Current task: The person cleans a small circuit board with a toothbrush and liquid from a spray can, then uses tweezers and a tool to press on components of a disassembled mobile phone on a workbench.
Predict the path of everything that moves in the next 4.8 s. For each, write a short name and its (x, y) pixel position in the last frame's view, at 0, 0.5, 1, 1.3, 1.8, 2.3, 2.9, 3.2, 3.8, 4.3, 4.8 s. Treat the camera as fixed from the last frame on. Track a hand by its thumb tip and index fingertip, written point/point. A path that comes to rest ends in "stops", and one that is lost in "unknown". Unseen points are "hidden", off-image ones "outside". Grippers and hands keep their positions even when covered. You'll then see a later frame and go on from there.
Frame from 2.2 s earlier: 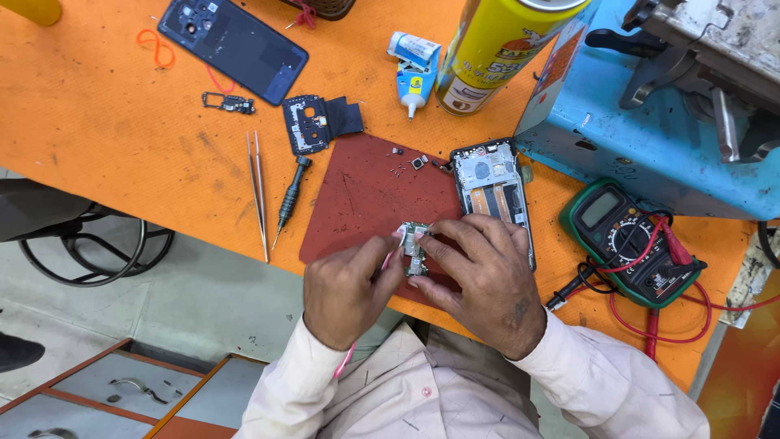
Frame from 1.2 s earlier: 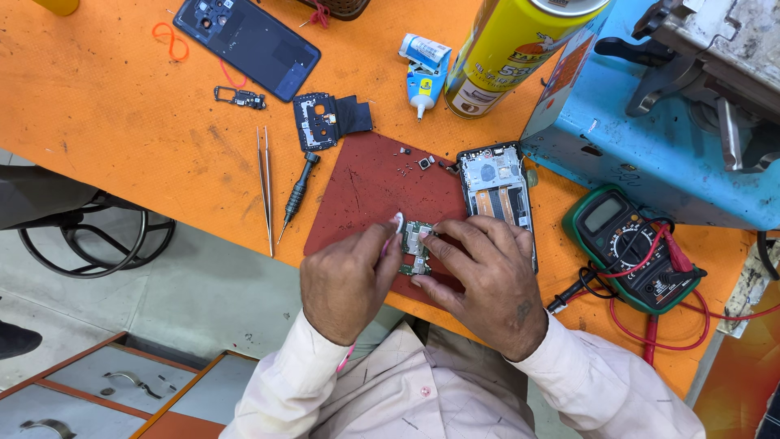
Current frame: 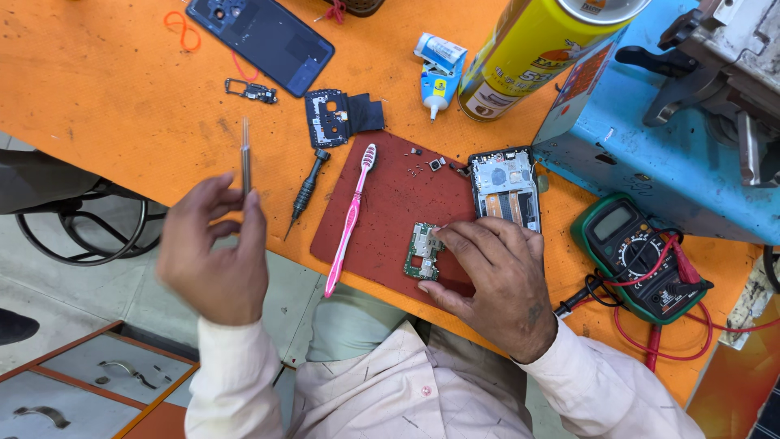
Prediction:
pink and white toothbrush: (351, 218) (351, 218) (351, 218) (336, 210) stops
metal tweezers: (246, 177) (334, 300) (368, 339) (336, 315) (336, 315) (342, 294) (354, 307) (358, 294) (333, 251) (340, 257) (351, 256)
left hand: (250, 195)/(224, 176) (345, 303)/(313, 290) (392, 318)/(388, 304) (366, 292)/(357, 281) (368, 277)/(362, 263) (378, 260)/(356, 232) (386, 272)/(381, 248) (386, 266)/(382, 237) (388, 250)/(373, 217) (389, 254)/(386, 233) (394, 251)/(384, 240)

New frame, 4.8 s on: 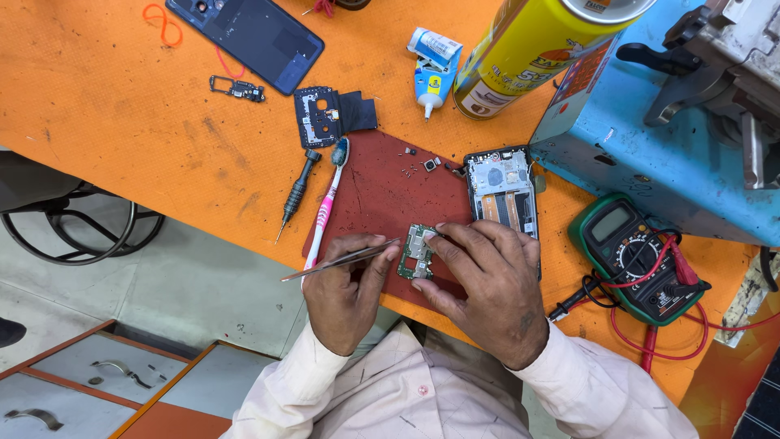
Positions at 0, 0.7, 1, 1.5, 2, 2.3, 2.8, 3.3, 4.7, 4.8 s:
metal tweezers: (345, 260) (353, 265) (355, 265) (354, 265) (356, 271) (353, 273) (351, 266) (351, 271) (335, 292) (328, 286)
left hand: (389, 253)/(379, 242) (396, 252)/(380, 239) (397, 251)/(380, 240) (396, 254)/(380, 241) (399, 255)/(383, 242) (398, 254)/(385, 240) (395, 251)/(387, 237) (395, 253)/(381, 245) (383, 259)/(368, 254) (381, 255)/(365, 248)
right hand: (421, 288)/(434, 240) (421, 286)/(433, 240) (421, 287)/(434, 241) (421, 287)/(433, 240) (423, 288)/(434, 239) (423, 287)/(435, 241) (423, 289)/(434, 241) (423, 289)/(434, 241) (409, 295)/(438, 229) (421, 305)/(430, 234)

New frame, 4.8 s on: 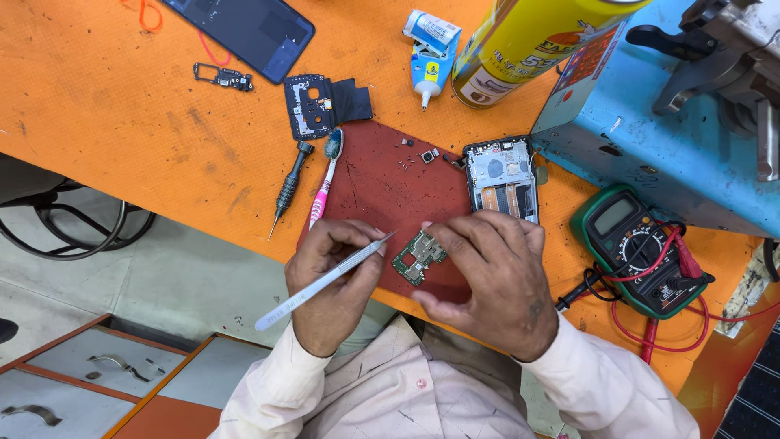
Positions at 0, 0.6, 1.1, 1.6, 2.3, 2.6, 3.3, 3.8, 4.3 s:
metal tweezers: (325, 280) (324, 252) (372, 272) (378, 271) (368, 270) stops
left hand: (380, 248)/(363, 241) (377, 251)/(358, 231) (415, 252)/(395, 241) (424, 252)/(402, 242) (416, 252)/(392, 239) (420, 252)/(399, 240) stops
right hand: (421, 299)/(431, 226) (416, 274)/(443, 231) (432, 279)/(449, 235) stops

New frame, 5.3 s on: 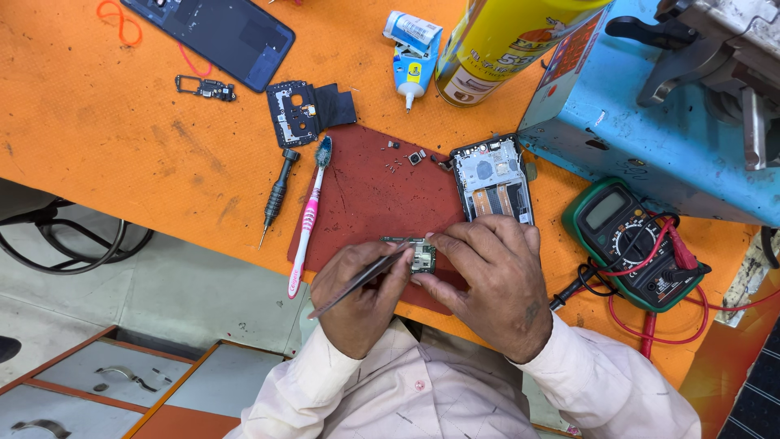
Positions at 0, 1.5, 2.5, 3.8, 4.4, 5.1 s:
metal tweezers: (362, 278) (355, 279) (320, 278) (332, 282) (346, 298) (358, 311)
left hand: (410, 257)/(384, 249) (405, 257)/(378, 247) (375, 258)/(354, 244) (382, 256)/(358, 244) (389, 256)/(362, 256) (397, 258)/(375, 259)

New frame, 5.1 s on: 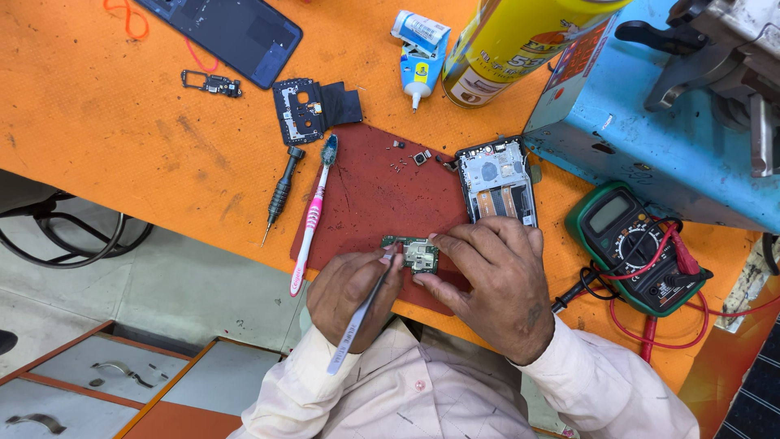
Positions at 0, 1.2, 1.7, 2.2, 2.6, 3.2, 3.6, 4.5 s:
metal tweezers: (362, 311) (359, 317) (328, 298) (324, 283) (327, 287) (333, 309) (337, 307) (337, 298)
left hand: (401, 260)/(380, 259) (396, 259)/(381, 261) (381, 263)/(356, 250) (375, 266)/(353, 241) (371, 271)/(360, 252) (374, 278)/(368, 267) (377, 277)/(369, 261) (376, 270)/(372, 257)
right hand: (425, 284)/(438, 241) (421, 284)/(428, 241) (421, 286)/(428, 242) (429, 264)/(424, 233) (415, 284)/(425, 228) stops

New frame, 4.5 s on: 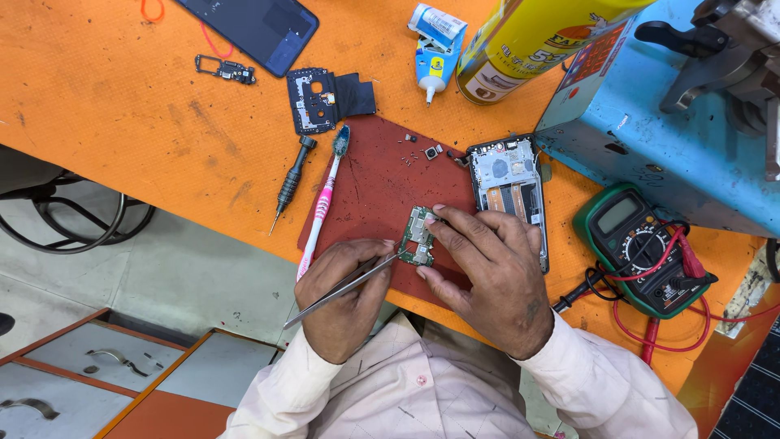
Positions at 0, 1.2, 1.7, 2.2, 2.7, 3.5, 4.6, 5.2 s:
metal tweezers: (344, 289) (342, 293) (338, 307) (338, 308) (340, 309) (341, 307) (331, 306) (345, 308)
small green circuit board: (419, 237) (418, 238) (416, 237) (417, 236) (417, 237) (417, 237) (421, 247) (424, 254)
left hand: (384, 263)/(381, 249) (384, 264)/(379, 249) (380, 279)/(373, 269) (383, 277)/(376, 265) (385, 276)/(374, 268) (383, 276)/(375, 269) (379, 275)/(369, 262) (376, 271)/(364, 270)
right hand: (427, 276)/(431, 224) (426, 277)/(431, 225) (425, 275)/(431, 226) (425, 276)/(430, 224) (425, 276)/(432, 225) (425, 277)/(431, 226) (413, 286)/(436, 219) (419, 275)/(440, 235)

